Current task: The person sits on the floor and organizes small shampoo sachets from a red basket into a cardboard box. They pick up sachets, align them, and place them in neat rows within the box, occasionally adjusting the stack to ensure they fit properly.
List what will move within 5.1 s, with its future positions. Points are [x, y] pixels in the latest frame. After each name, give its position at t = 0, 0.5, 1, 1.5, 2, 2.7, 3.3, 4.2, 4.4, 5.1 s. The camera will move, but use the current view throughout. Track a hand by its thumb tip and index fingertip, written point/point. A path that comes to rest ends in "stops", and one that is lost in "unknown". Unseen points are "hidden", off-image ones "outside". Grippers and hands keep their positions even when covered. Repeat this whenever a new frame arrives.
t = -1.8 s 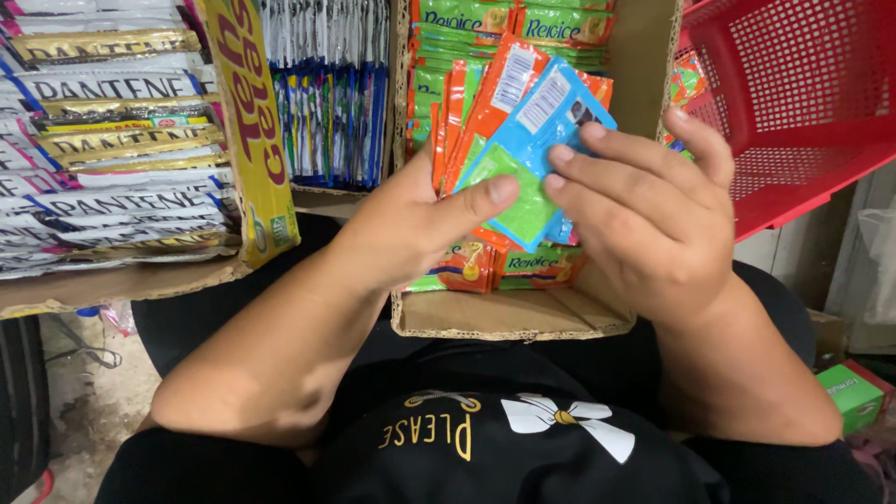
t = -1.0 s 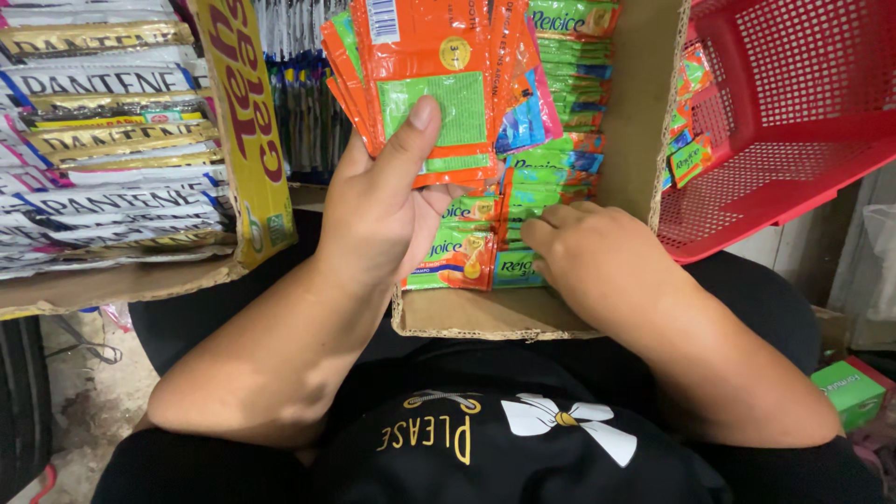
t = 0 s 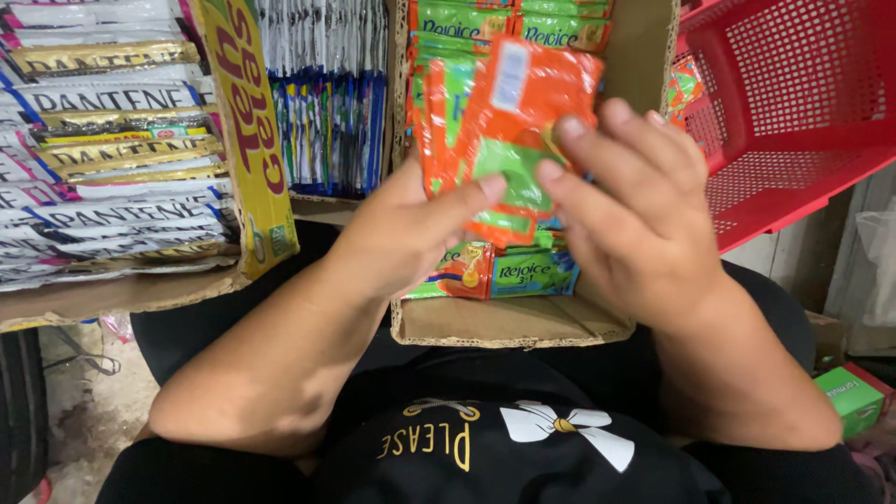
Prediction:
bunch of Rejoice sachets: [469, 126] [409, 81] [368, 61] [365, 53] [362, 58] [361, 56] [363, 54] [403, 71] [365, 61] [371, 66]
orange and green Rejoice sachet: [525, 137] [653, 117] [562, 105] [552, 104] [552, 114] [552, 105] [537, 125] hidden hidden hidden
orange and green Rejoice sachet: hidden [431, 87] [385, 70] [381, 67] [378, 71] [378, 68] [380, 67] [473, 134] [541, 117] [563, 39]
orange-edged green Rejoice 3-in-1 sachet: hidden hidden hidden hidden hidden hidden hidden [439, 69] [393, 69] [392, 73]
orange-edged green Rejoice 3-in-1 sachet: hidden hidden hidden hidden hidden hidden hidden [378, 55] [326, 60] [326, 63]
left hand: [491, 187]/[509, 141] [426, 133]/[413, 77] [383, 108]/[356, 51] [378, 102]/[372, 50] [375, 101]/[370, 48] [376, 102]/[372, 59] [376, 99]/[375, 57] [410, 121]/[409, 79] [378, 108]/[379, 68] [373, 106]/[374, 68]
right hand: [573, 194]/[548, 168] [699, 104]/[706, 83] [588, 89]/[578, 74] [575, 89]/[568, 74] [580, 106]/[580, 80] [587, 96]/[580, 82] [564, 126]/[551, 115] [517, 143]/[489, 136] [595, 115]/[568, 96] [613, 28]/[602, 13]

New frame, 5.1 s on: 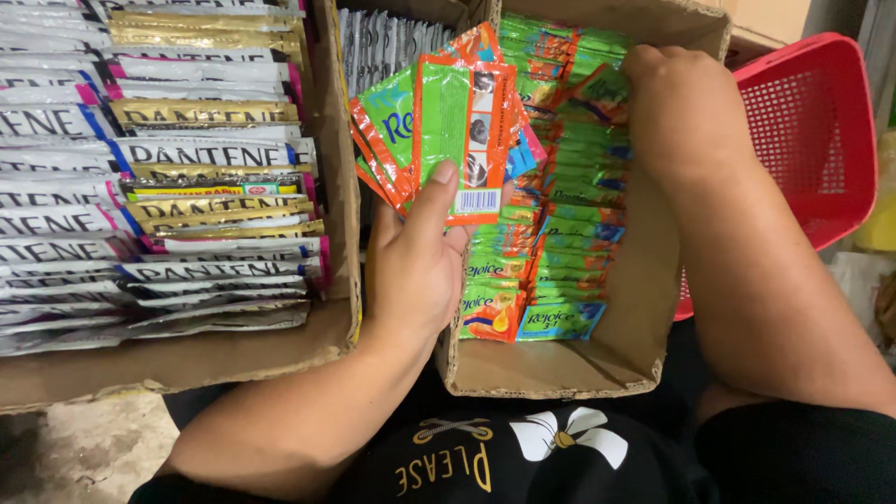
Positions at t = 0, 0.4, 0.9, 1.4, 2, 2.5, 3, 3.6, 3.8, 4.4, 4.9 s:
bunch of Rejoice sachets: [441, 129] [443, 124] [456, 137] [463, 121] [430, 123] [416, 118] stops
orange-edged green Rejoice 3-in-1 sachet: [462, 137] [465, 134] [485, 149] [527, 178] [616, 185] [540, 126] [534, 118] [533, 115] [525, 127] [514, 147] [511, 143]
orange-edged green Rejoice 3-in-1 sachet: [396, 123] [397, 121] [416, 126] [473, 118] [426, 116] [414, 110] [420, 108] stops
left hand: [444, 171]/[439, 128] [445, 170]/[437, 123] [471, 188]/[468, 140] [454, 173]/[465, 136] [413, 166]/[419, 112] [407, 167]/[419, 112] [411, 162]/[426, 114] [410, 165]/[424, 110] [409, 162]/[424, 112] stops
right hand: [645, 92]/[635, 76] [631, 111]/[614, 100] [600, 135]/[616, 89] [560, 232]/[552, 214] [637, 201]/[646, 206] [580, 125]/[585, 103] [571, 115]/[578, 108] [570, 117]/[574, 109] [558, 124]/[567, 114] [540, 138]/[535, 124] [533, 138]/[533, 119]

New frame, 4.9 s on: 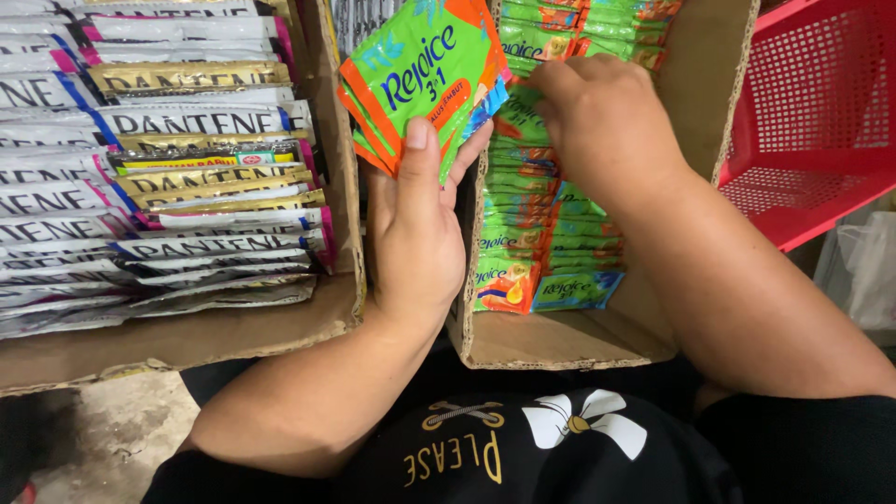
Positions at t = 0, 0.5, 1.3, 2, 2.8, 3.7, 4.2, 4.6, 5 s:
bunch of Rejoice sachets: [423, 81] [423, 81] [436, 86] [436, 83] [434, 81] [430, 82] [489, 111] [487, 121] [470, 105]
orange-edged green Rejoice 3-in-1 sachet: [424, 71] [424, 71] [436, 83] [434, 81] [435, 78] [431, 79] [513, 105] [593, 157] [507, 294]
orange-edged green Rejoice 3-in-1 sachet: hidden hidden hidden hidden hidden hidden hidden [498, 137] [468, 122]
left hand: [412, 128]/[429, 86] [411, 128]/[435, 89] [418, 134]/[434, 84] [417, 132]/[436, 82] [415, 131]/[435, 81] [413, 131]/[434, 79] [470, 144]/[457, 79] [497, 145]/[500, 96] [456, 121]/[455, 68]
right hand: [543, 109]/[544, 88] [523, 140]/[508, 120] [500, 319]/[484, 307] [506, 294]/[491, 268] [507, 265]/[486, 233] [487, 206]/[510, 111] [588, 158]/[638, 78] [651, 177]/[675, 165] [551, 276]/[543, 261]

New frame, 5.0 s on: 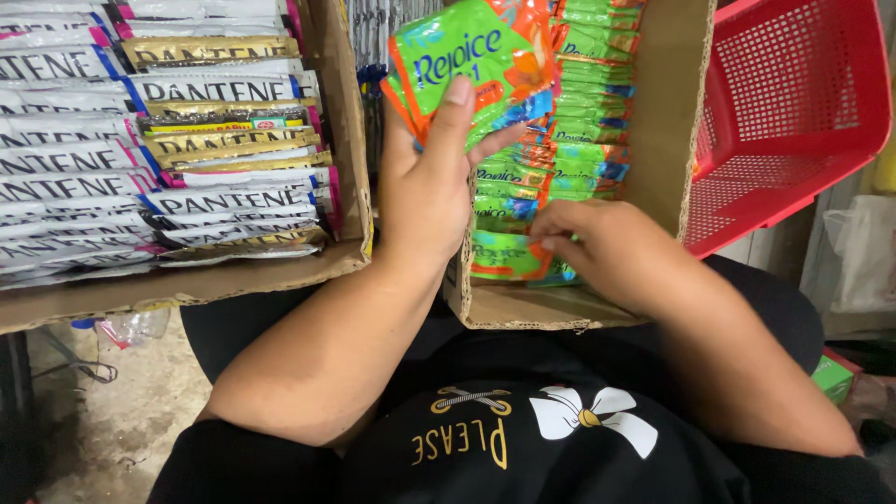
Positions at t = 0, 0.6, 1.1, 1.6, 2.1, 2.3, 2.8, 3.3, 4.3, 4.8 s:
bunch of Rejoice sachets: [469, 73] [508, 131] [508, 93] [528, 129] [476, 79] [473, 78] [483, 80] [492, 87] [491, 80] [502, 95]
orange-edged green Rejoice 3-in-1 sachet: [510, 255] [495, 266] [495, 266] hidden hidden hidden hidden hidden hidden hidden
orange-edged green Rejoice 3-in-1 sachet: [469, 63] [560, 149] [503, 240] [503, 268] hidden hidden hidden hidden hidden hidden
orange-edged green Rejoice 3-in-1 sachet: hidden [504, 128] [508, 90] [596, 147] [503, 256] [500, 265] [491, 251] [491, 251] hidden hidden
blue and green Rejoice sachet: hidden hidden hidden [517, 126] [479, 79] [474, 79] [480, 78] [491, 86] [511, 260] [497, 265]
blue and green Rejoice sachet: hidden hidden hidden hidden hidden hidden hidden hidden [512, 80] [545, 115]
left hand: [458, 85]/[455, 42] [543, 151]/[549, 82] [466, 93]/[484, 38] [544, 145]/[560, 96] [452, 74]/[458, 34] [449, 75]/[456, 36] [457, 79]/[465, 35] [461, 89]/[466, 29] [442, 71]/[450, 40] [506, 103]/[502, 45]
right hand: [550, 242]/[541, 229] [613, 160]/[628, 144] [539, 244]/[539, 231] [640, 150]/[671, 123] [534, 267]/[528, 239] [534, 260]/[531, 229] [511, 256]/[515, 224] [515, 238]/[528, 198] [547, 247]/[540, 235] [589, 191]/[621, 131]

